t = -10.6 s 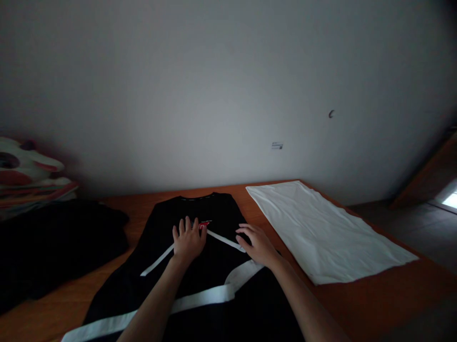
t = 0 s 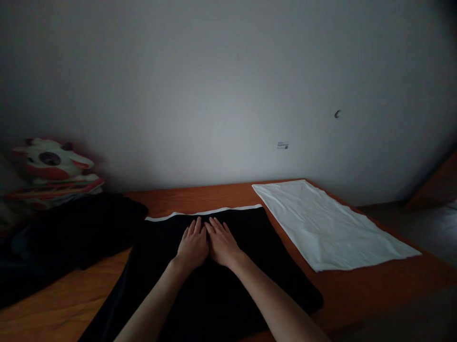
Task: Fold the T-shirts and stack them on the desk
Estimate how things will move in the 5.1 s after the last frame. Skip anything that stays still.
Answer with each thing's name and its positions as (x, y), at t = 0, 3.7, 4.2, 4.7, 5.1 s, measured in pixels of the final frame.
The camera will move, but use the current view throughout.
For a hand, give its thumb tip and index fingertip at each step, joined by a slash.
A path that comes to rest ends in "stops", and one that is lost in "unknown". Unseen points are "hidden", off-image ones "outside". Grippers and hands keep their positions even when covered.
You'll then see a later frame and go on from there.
black T-shirt with white trim and red logo: (211, 276) (215, 251) (217, 251) (246, 237) (329, 212)
right hand: (208, 241)/(206, 226) (248, 224)/(252, 219) (255, 242)/(253, 235) (306, 236)/(295, 220) (369, 217)/(372, 216)

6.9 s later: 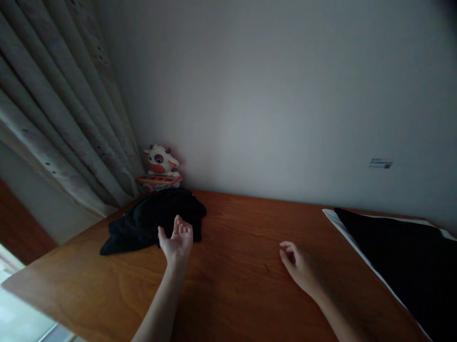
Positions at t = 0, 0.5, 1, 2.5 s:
black T-shirt with gray-blue print: (186, 207) (186, 207) (212, 225) (273, 240)
left hand: (160, 226)/(174, 219) (169, 222)/(172, 221) (239, 256)/(234, 251) (247, 233)/(246, 238)
right hand: (282, 251)/(280, 247) (282, 252)/(280, 253) (278, 254)/(279, 241) (312, 234)/(322, 229)

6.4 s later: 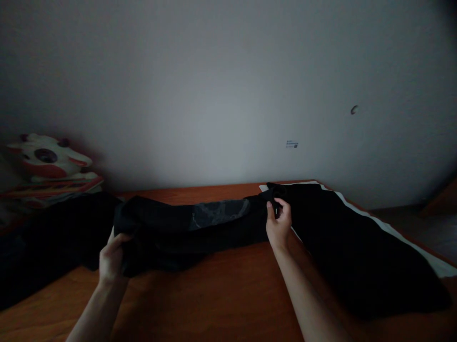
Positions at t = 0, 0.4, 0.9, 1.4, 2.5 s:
black T-shirt with gray-blue print: (196, 228) (202, 236) (204, 237) (204, 240) (207, 260)
left hand: (133, 233)/(133, 226) (169, 229)/(163, 223) (159, 230)/(161, 229) (172, 233)/(167, 222) (170, 222)/(168, 220)
right hand: (268, 204)/(271, 199) (228, 236)/(231, 221) (265, 210)/(260, 203) (270, 209)/(264, 210) (222, 254)/(210, 244)

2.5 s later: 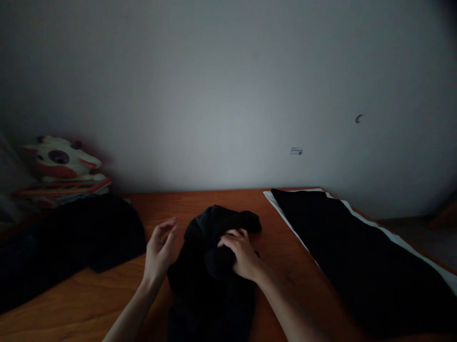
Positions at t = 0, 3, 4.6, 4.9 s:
black T-shirt with gray-blue print: (213, 266) (222, 279) (226, 276) (226, 275)
left hand: (178, 226)/(176, 224) (152, 227)/(152, 246) (156, 228)/(157, 231) (134, 232)/(136, 237)
right hand: (228, 261)/(217, 250) (278, 213)/(270, 223) (257, 222)/(252, 221) (269, 221)/(263, 223)

